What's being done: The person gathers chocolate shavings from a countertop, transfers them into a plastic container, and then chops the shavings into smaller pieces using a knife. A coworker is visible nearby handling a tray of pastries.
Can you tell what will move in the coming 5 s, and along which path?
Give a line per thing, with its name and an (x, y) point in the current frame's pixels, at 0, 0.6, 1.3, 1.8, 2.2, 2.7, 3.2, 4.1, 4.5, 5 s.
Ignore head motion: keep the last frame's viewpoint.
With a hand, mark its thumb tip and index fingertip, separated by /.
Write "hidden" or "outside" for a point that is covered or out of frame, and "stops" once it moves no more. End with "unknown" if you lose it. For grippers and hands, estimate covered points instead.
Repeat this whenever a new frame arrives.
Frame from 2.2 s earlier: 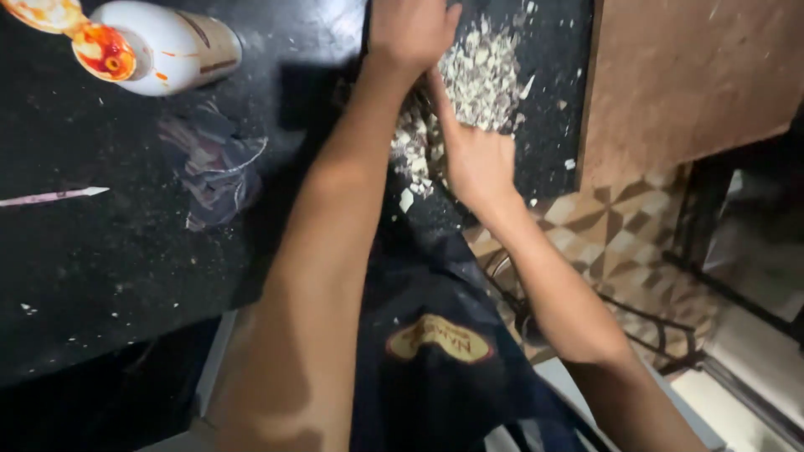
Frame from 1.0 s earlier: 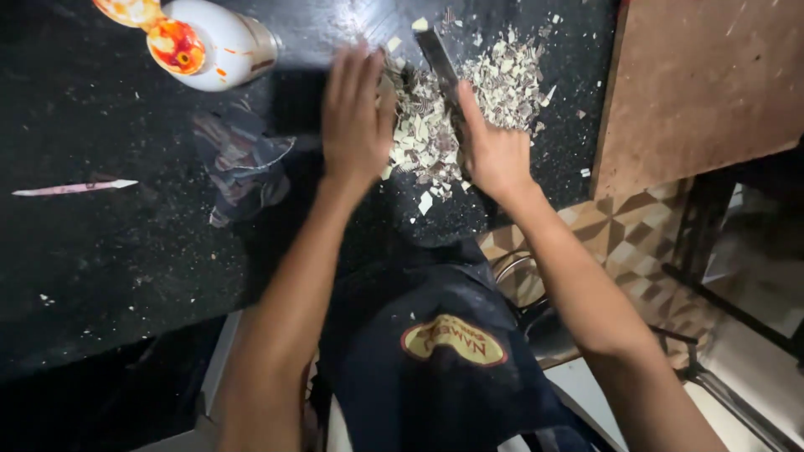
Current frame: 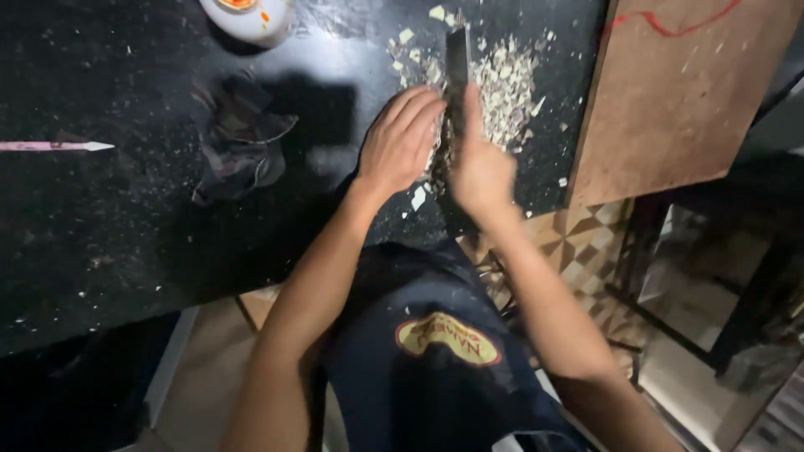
large knife with dark handle: (459, 95) (447, 96) (458, 106) (466, 94) (489, 96) (491, 86) (475, 90) (482, 95) (487, 89) (471, 108)
pile of white and dark chocolate shavings: (484, 103) (479, 106) (451, 122) (467, 114) (470, 115) (472, 103) (470, 99) (491, 107) stops
left hand: (433, 123)/(439, 99) (417, 107)/(417, 69) (410, 89)/(409, 51) (418, 182)/(423, 121) (432, 172)/(438, 119) (451, 156)/(462, 123) (456, 147)/(458, 141) (444, 190)/(453, 139) (440, 184)/(448, 147) (443, 162)/(443, 156)
right hand: (467, 135)/(488, 79) (450, 145)/(472, 90) (468, 141)/(481, 87) (485, 137)/(486, 85) (505, 140)/(510, 81) (489, 135)/(515, 78) (474, 146)/(499, 94) (492, 139)/(507, 82) (490, 140)/(507, 88) (483, 153)/(496, 97)

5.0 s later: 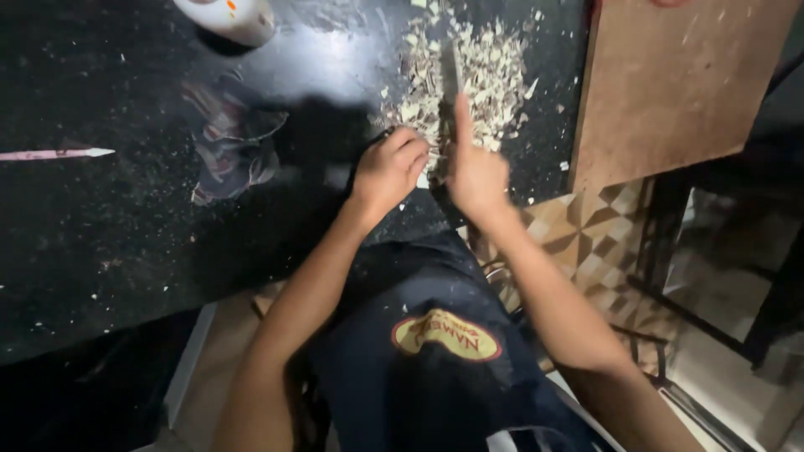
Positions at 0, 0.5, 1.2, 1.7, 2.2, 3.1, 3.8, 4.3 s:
large knife with dark handle: (451, 95) (453, 109) (447, 95) (467, 91) (471, 94) (480, 84) (532, 73) (592, 41)
pile of white and dark chocolate shavings: (467, 85) (467, 85) (467, 85) (487, 77) (474, 88) (474, 88) (485, 94) (526, 84)
left hand: (426, 151)/(425, 145) (429, 144)/(426, 137) (430, 139)/(435, 134) (419, 76)/(443, 38) (437, 140)/(448, 122) (442, 164)/(448, 151) (473, 130)/(444, 37) (559, 97)/(551, 39)
right hand: (467, 141)/(474, 83) (462, 151)/(472, 90) (443, 143)/(467, 92) (471, 147)/(487, 88) (474, 138)/(492, 78) (501, 127)/(501, 64) (540, 112)/(556, 45) (578, 88)/(614, 22)

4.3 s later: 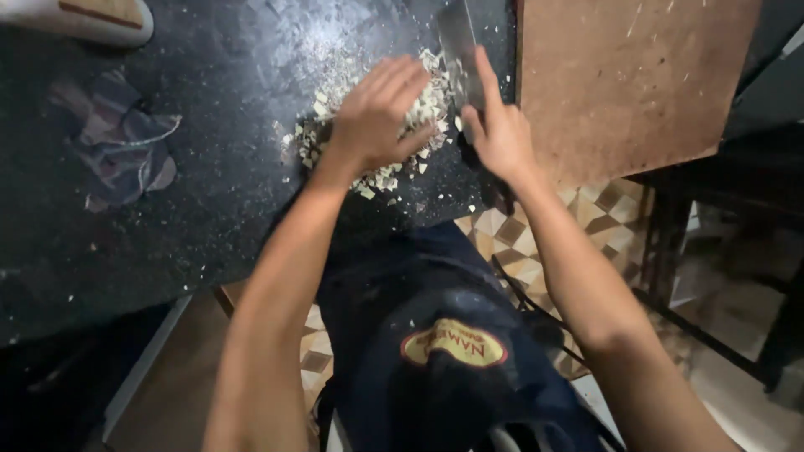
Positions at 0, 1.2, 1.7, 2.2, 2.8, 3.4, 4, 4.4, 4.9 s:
large knife with dark handle: (467, 73) (396, 107) (384, 112) (419, 99) (448, 113) (421, 94) (409, 104) (417, 128) (390, 140)
pile of white and dark chocolate shavings: (404, 116) (373, 128) (371, 121) (374, 129) (390, 144) (376, 125) (357, 141) stops
left hand: (437, 128)/(423, 72) (366, 163)/(349, 120) (360, 158)/(355, 121) (369, 163)/(355, 122) (419, 166)/(388, 105) (414, 180)/(405, 134) (390, 181)/(375, 136) (372, 171)/(371, 146) (337, 171)/(335, 163)
right hand: (465, 118)/(481, 55) (401, 161)/(417, 104) (391, 163)/(406, 106) (438, 151)/(432, 89) (453, 154)/(461, 93) (438, 156)/(438, 91) (421, 161)/(423, 97) (428, 171)/(429, 107) (397, 187)/(413, 129)

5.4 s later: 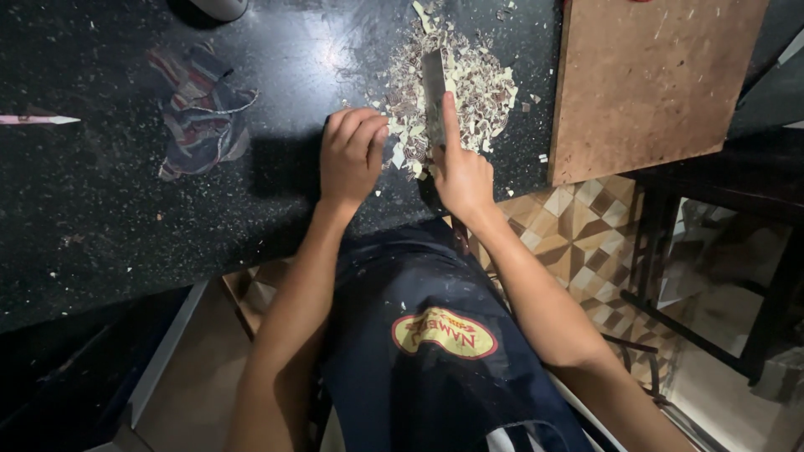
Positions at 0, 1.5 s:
large knife with dark handle: (436, 105) (421, 99)
left hand: (385, 128)/(384, 121) (399, 159)/(401, 127)
right hand: (440, 158)/(460, 95) (436, 149)/(441, 81)

